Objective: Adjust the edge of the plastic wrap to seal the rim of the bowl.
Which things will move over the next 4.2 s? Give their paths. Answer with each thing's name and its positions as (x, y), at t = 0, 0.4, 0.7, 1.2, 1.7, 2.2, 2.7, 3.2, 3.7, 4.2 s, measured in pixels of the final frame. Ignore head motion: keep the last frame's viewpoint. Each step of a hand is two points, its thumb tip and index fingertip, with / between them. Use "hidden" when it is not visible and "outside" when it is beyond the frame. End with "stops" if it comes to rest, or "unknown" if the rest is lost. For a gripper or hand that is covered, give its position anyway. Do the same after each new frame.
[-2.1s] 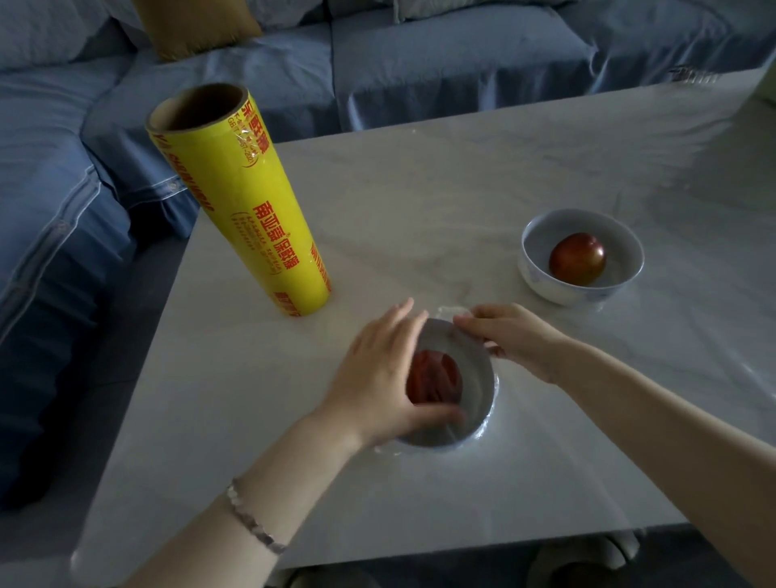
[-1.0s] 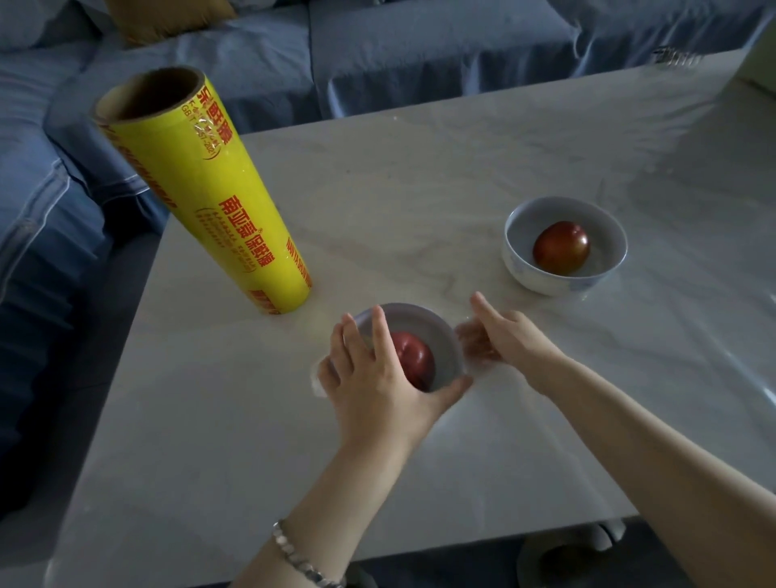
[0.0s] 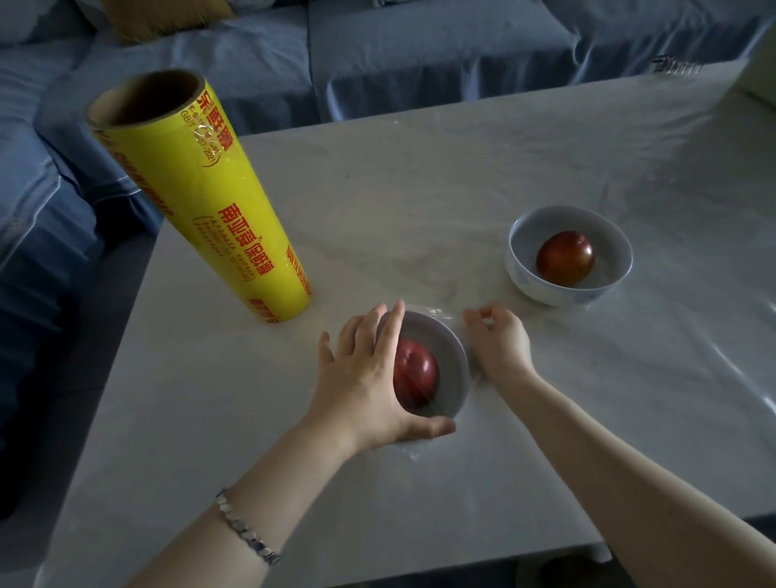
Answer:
white bowl holding a red fruit: (409, 372) (391, 362) (390, 369) (391, 368) (386, 364) (378, 375) (385, 369) (390, 368) (381, 371) (382, 370)
clear plastic wrap sheet: (421, 369) (399, 358) (398, 368) (405, 364) (398, 361) (388, 374) (399, 364) (405, 366) (394, 369) (398, 369)
left hand: (450, 420)/(394, 291) (450, 388)/(344, 305) (427, 433)/(356, 290) (426, 430)/(396, 291) (441, 408)/(378, 299) (418, 440)/(360, 306) (425, 432)/(395, 298) (443, 417)/(386, 294) (427, 440)/(376, 300) (436, 429)/(373, 303)
right hand: (469, 306)/(468, 318) (459, 322)/(447, 350) (413, 302)/(417, 320) (438, 271)/(440, 286) (453, 294)/(443, 322) (419, 322)/(423, 344) (441, 270)/(443, 291) (453, 296)/(459, 313) (437, 342)/(428, 379) (469, 317)/(457, 342)

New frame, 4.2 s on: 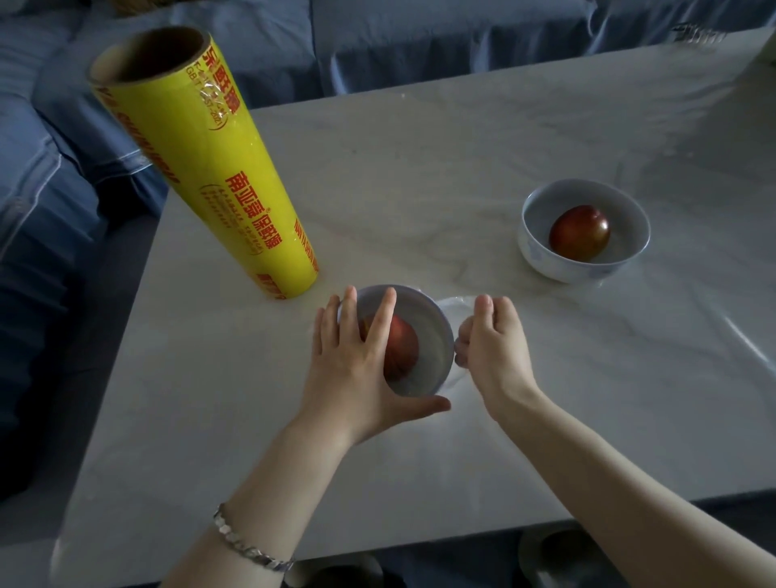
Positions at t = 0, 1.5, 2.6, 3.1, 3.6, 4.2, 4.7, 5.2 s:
white bowl holding a red fruit: (394, 344) (418, 386) (431, 407) (430, 411) (430, 407) (427, 408) (416, 414) (413, 417)
clear plastic wrap sheet: (410, 344) (423, 380) (435, 400) (434, 413) (434, 412) (432, 406) (421, 413) (420, 412)
left hand: (449, 402)/(384, 278) (389, 298)/(394, 311) (430, 367)/(413, 346) (428, 372)/(442, 342) (421, 371)/(425, 342) (383, 337)/(395, 354) (451, 368)/(424, 341) (436, 376)/(430, 345)
right hand: (482, 292)/(469, 317) (458, 352)/(452, 333) (430, 303)/(439, 309) (421, 342)/(426, 351) (434, 404)/(414, 341) (473, 382)/(458, 366) (429, 334)/(440, 351) (427, 287)/(443, 308)

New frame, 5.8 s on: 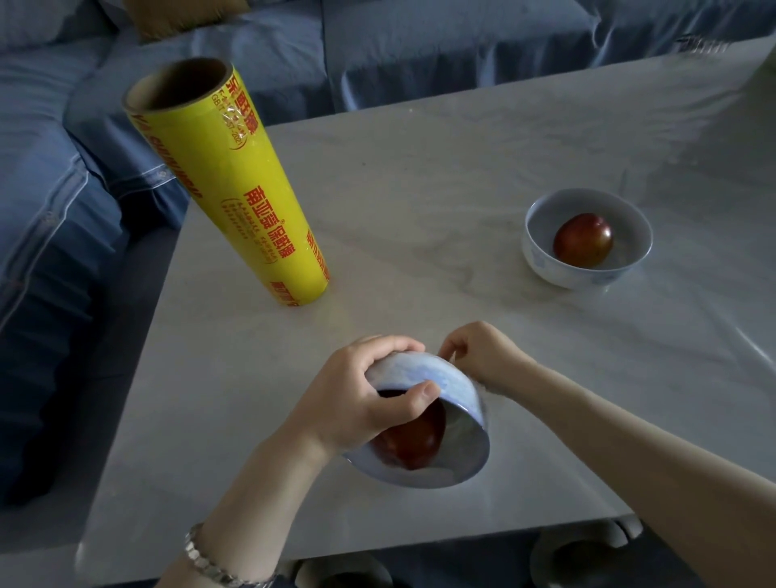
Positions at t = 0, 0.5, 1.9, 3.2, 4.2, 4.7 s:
white bowl holding a red fruit: (416, 419) (414, 416) (433, 418) (420, 421) (399, 422) (400, 420)
clear plastic wrap sheet: (422, 422) (418, 421) (435, 419) (426, 420) (404, 422) (406, 419)
left hand: (435, 391)/(431, 353) (428, 378)/(423, 351) (409, 334)/(425, 345) (405, 349)/(410, 353) (378, 345)/(399, 347) (410, 349)/(399, 346)
right hand: (438, 361)/(433, 362) (428, 386)/(411, 351) (458, 359)/(448, 345) (467, 309)/(446, 314) (434, 364)/(437, 375) (449, 336)/(446, 359)

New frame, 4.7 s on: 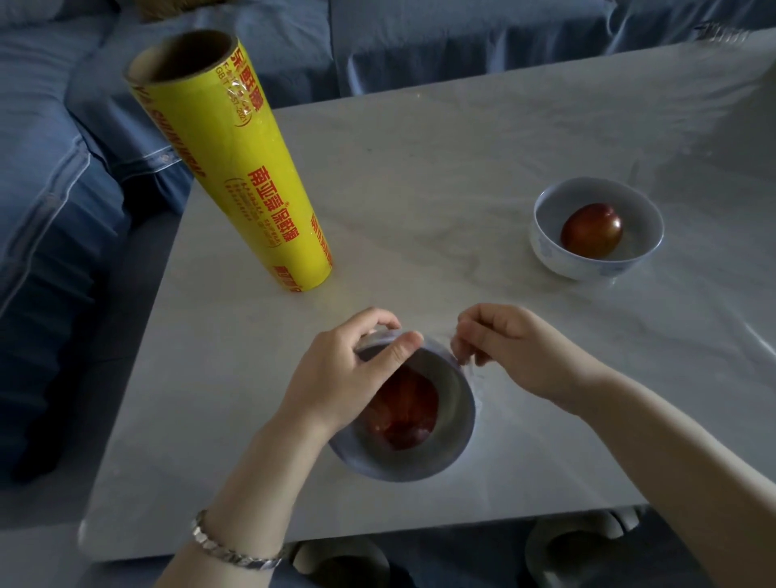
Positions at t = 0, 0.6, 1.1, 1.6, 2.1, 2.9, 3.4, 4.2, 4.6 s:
white bowl holding a red fruit: (403, 406) (407, 412) (403, 409) (401, 409) (400, 411) (390, 407) (440, 401) (434, 410) (434, 410)
clear plastic wrap sheet: (409, 405) (415, 410) (410, 408) (407, 409) (402, 414) (394, 409) (442, 399) stops
left hand: (415, 335)/(403, 332) (436, 353)/(412, 337) (425, 348)/(405, 339) (415, 347)/(400, 339) (413, 352)/(397, 336) (386, 327)/(392, 330) (387, 323)/(413, 328) (409, 330)/(426, 337) (414, 333)/(433, 328)
right hand: (453, 323)/(450, 346) (424, 346)/(464, 382) (424, 305)/(426, 330) (425, 325)/(428, 329) (423, 336)/(399, 332) (450, 324)/(424, 356) (460, 327)/(458, 344) (444, 311)/(445, 321) (433, 304)/(449, 317)

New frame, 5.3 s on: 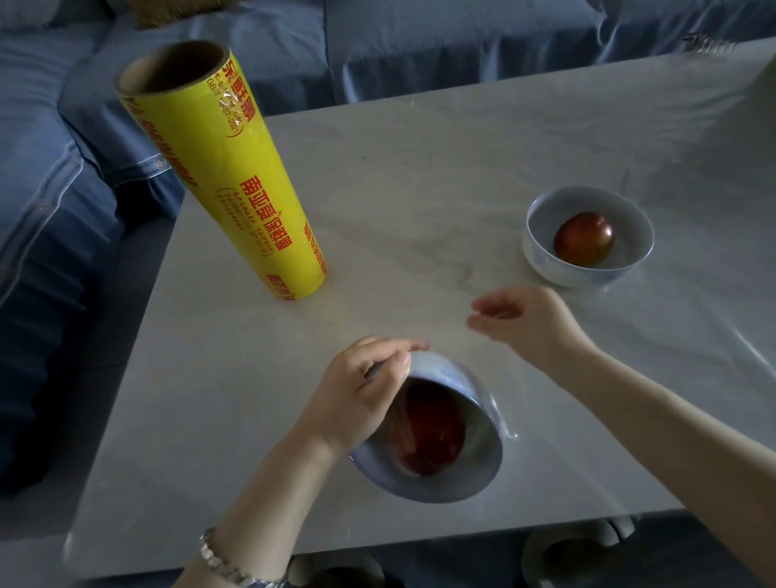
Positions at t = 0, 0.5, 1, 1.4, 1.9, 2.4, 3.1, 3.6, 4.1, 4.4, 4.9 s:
white bowl holding a red fruit: (427, 427) (419, 424) (410, 417) (391, 416) (434, 417) (434, 414) (437, 418) (435, 421) (435, 415) (419, 411) (397, 409)
clear plastic wrap sheet: (432, 429) (423, 428) (414, 418) (396, 416) (441, 412) (442, 411) (442, 414) (437, 423) (435, 419) (420, 415) (400, 411)
left hand: (406, 354)/(434, 349) (384, 352)/(415, 341) (408, 334)/(396, 354) (391, 326)/(400, 339) (410, 329)/(418, 366) (406, 331)/(415, 352) (417, 333)/(438, 346) (411, 342)/(439, 344) (407, 333)/(428, 343) (374, 338)/(405, 340) (407, 330)/(401, 337)
right hand: (458, 320)/(465, 315) (417, 362)/(409, 379) (464, 368)/(459, 383) (438, 354)/(437, 379) (459, 311)/(468, 345) (440, 326)/(461, 348) (429, 296)/(445, 317) (417, 338)/(425, 354) (446, 380)/(432, 336) (450, 383)/(439, 360) (426, 341)/(430, 349)

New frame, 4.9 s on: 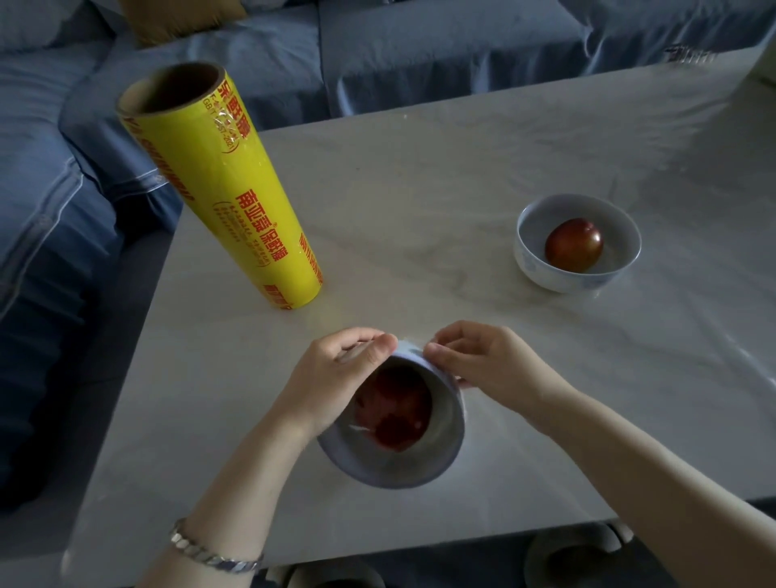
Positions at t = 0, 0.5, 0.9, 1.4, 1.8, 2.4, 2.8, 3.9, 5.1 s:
white bowl holding a red fruit: (392, 415) (436, 429) (445, 429) (436, 429) (430, 428) (432, 430) (425, 427) (390, 424) (382, 425)
clear plastic wrap sheet: (394, 417) (441, 426) (450, 428) (438, 434) (431, 431) (433, 433) (425, 431) (393, 425) (387, 425)
left hand: (399, 337)/(395, 344) (420, 359)/(418, 356) (435, 365)/(434, 358) (416, 373)/(419, 358) (405, 371)/(406, 361) (405, 369)/(412, 358) (390, 360)/(399, 353) (402, 345)/(390, 355) (369, 359)/(384, 364)
right hand: (419, 347)/(423, 355) (454, 316)/(455, 328) (437, 331)/(469, 361) (427, 340)/(447, 357) (492, 321)/(489, 338) (458, 332)/(415, 354) (453, 341)/(432, 374) (423, 358)/(425, 377) (400, 307)/(414, 333)

